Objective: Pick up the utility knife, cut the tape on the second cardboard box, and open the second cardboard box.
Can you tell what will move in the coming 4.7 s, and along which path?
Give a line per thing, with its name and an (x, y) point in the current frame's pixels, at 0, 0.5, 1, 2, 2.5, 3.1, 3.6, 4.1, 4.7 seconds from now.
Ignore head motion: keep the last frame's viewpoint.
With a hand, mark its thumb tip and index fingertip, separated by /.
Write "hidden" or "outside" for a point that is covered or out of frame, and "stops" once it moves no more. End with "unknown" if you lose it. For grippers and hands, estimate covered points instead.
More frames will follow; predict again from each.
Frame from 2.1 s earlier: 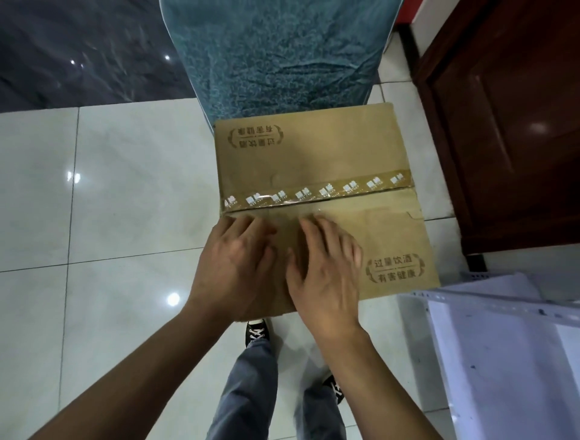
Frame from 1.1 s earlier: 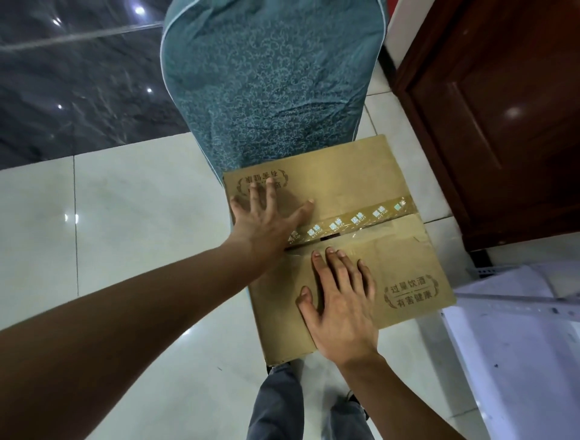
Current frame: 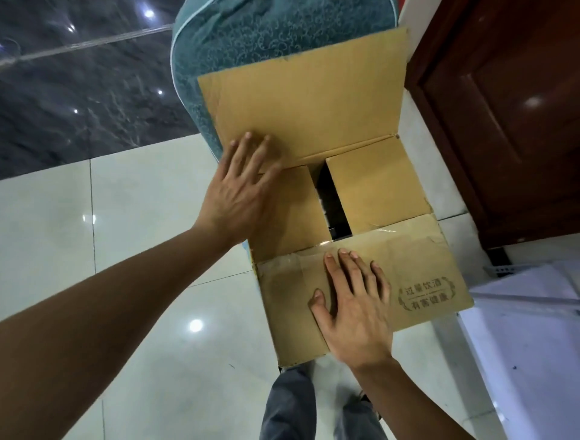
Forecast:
brown cardboard box: (343, 236) (340, 233) (338, 238) (342, 239) (358, 248) (350, 245) (349, 244) (368, 245) (348, 245)
left hand: (270, 188)/(277, 152) (275, 194)/(282, 163) (278, 190)/(285, 164) (277, 189)/(281, 161) (310, 212)/(299, 179) (349, 255)/(333, 218) (351, 256)/(330, 217) (303, 275)/(290, 217) (262, 289)/(204, 253)
right hand: (321, 291)/(334, 257) (280, 270)/(285, 251) (263, 258)/(272, 273) (263, 305)/(283, 320) (340, 323)/(344, 343) (369, 238)/(361, 209) (358, 247)/(349, 206) (468, 210)/(486, 147) (433, 243)/(453, 197)

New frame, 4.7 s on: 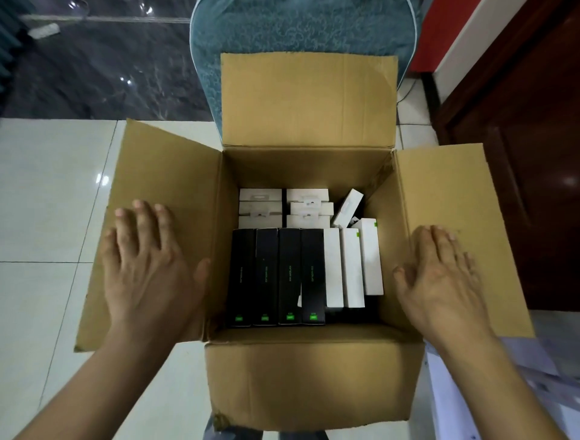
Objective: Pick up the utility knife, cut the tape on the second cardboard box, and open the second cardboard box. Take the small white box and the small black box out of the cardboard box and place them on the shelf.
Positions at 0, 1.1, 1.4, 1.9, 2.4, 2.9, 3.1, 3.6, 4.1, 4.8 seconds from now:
slim white product box: (333, 268) (333, 268) (333, 268) (337, 281) (341, 279) (350, 275) (363, 275) (404, 310) hidden hidden
slim white product box: (352, 268) (352, 268) (352, 268) (357, 280) (361, 275) (377, 278) (402, 281) (516, 344) hidden hidden
left hand: (210, 262)/(161, 210) (329, 254)/(333, 223) (328, 246)/(330, 218) (329, 253)/(333, 232) (344, 267)/(334, 239) (359, 256)/(345, 235) (358, 255)/(351, 226) (387, 270)/(379, 211) outside unknown
right hand: (396, 263)/(428, 222) (347, 249)/(353, 220) (350, 245)/(353, 214) (349, 255)/(348, 227) (348, 270)/(363, 235) (362, 267)/(381, 233) (382, 269)/(409, 228) (446, 287)/(514, 222) outside unknown

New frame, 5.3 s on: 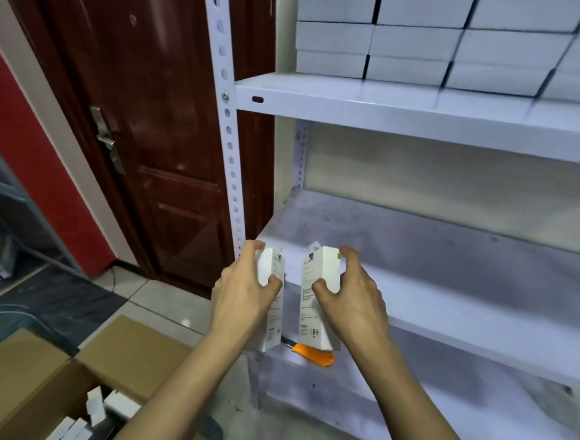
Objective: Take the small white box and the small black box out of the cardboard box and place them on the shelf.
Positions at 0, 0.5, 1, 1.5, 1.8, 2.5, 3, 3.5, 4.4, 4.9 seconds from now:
slim white product box: (270, 298) (297, 278) (299, 269) (299, 266) (301, 262) (299, 251) (300, 225) (298, 198) (301, 178) (301, 177)
slim white product box: (320, 295) (329, 280) (322, 268) (317, 267) (320, 267) (316, 255) (312, 227) (310, 203) (312, 182) (313, 181)
left hand: (276, 272)/(265, 247) (304, 254)/(294, 230) (309, 242)/(299, 224) (295, 236)/(290, 230) (302, 267)/(300, 245) (300, 259)/(298, 245) (301, 231)/(300, 222) (291, 215)/(296, 201) (297, 191)/(301, 187) (296, 198)/(299, 182)
right hand: (320, 277)/(339, 249) (329, 261)/(345, 235) (317, 245)/(334, 228) (331, 251)/(330, 244) (335, 263)/(335, 251) (321, 256)/(317, 240) (316, 229)/(319, 217) (310, 209)/(314, 198) (307, 189)/(313, 181) (309, 193)/(316, 182)

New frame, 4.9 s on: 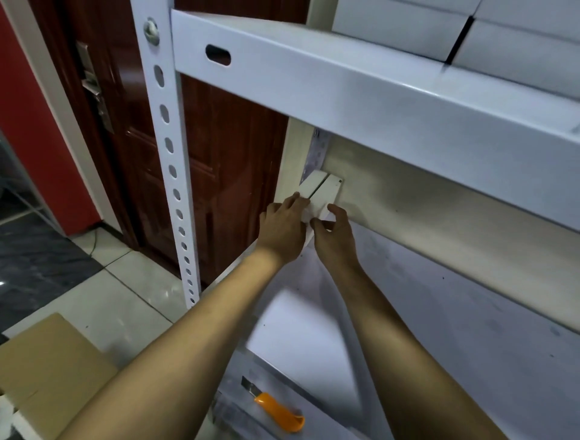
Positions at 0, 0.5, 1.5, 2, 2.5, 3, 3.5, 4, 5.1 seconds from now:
slim white product box: (310, 191) (298, 204) (298, 204) (298, 204) hidden hidden hidden hidden hidden
slim white product box: (324, 200) (316, 210) (316, 210) (316, 210) hidden hidden hidden hidden hidden
left hand: (295, 224)/(305, 200) (274, 268)/(289, 244) (177, 377)/(195, 343) outside outside outside outside outside outside
right hand: (315, 219)/(328, 205) (314, 255)/(315, 241) (226, 338)/(222, 318) outside outside outside outside outside outside/(4, 438)

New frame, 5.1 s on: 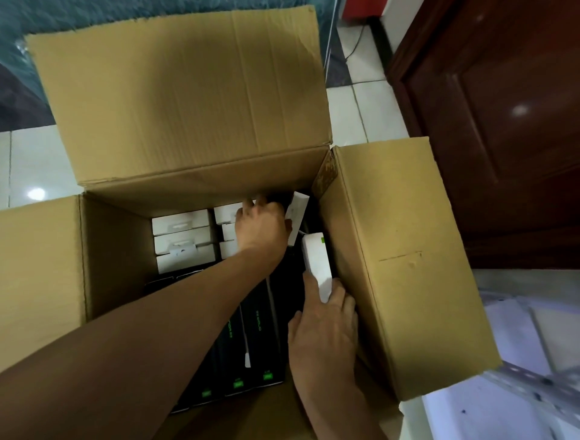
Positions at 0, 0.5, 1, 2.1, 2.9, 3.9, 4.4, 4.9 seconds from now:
white product box with green sticker: (317, 266) (317, 266) (315, 264) (270, 268) (324, 271) hidden hidden hidden
white product box with blue sticker: (295, 218) (292, 206) (250, 238) (220, 266) (179, 337) hidden hidden hidden
left hand: (286, 218)/(276, 213) (283, 209)/(277, 210) (221, 223)/(219, 227) (233, 264)/(208, 242) (222, 338)/(156, 270) unknown
right hand: (298, 305)/(310, 261) (299, 314)/(306, 267) (302, 308)/(307, 262) (260, 321)/(257, 267) (333, 334)/(381, 263) unknown

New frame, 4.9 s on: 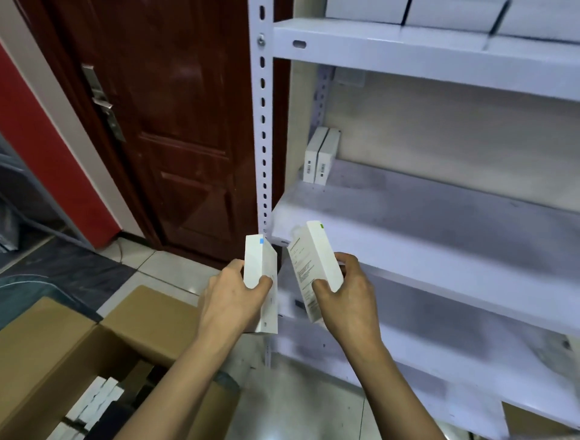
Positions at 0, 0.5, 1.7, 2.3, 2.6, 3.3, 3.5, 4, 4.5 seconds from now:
white product box with green sticker: (314, 268) (383, 239) (365, 221) (355, 211) (355, 196) (359, 171) (358, 166) (357, 158) (357, 153)
white product box with blue sticker: (262, 282) (341, 242) (347, 221) (339, 205) (341, 191) (348, 165) (348, 161) (346, 151) (346, 147)
left hand: (266, 272)/(254, 266) (337, 233)/(321, 230) (348, 210)/(348, 220) (339, 214)/(342, 201) (340, 202)/(348, 199) (344, 184)/(346, 174) (341, 173)/(349, 163) (340, 172)/(344, 155) (340, 176)/(344, 148)
right hand: (322, 281)/(332, 256) (381, 253)/(394, 230) (366, 227)/(363, 204) (358, 223)/(360, 207) (357, 212)/(359, 195) (363, 178)/(361, 166) (361, 173)/(361, 162) (359, 163)/(359, 157) (356, 165)/(359, 152)

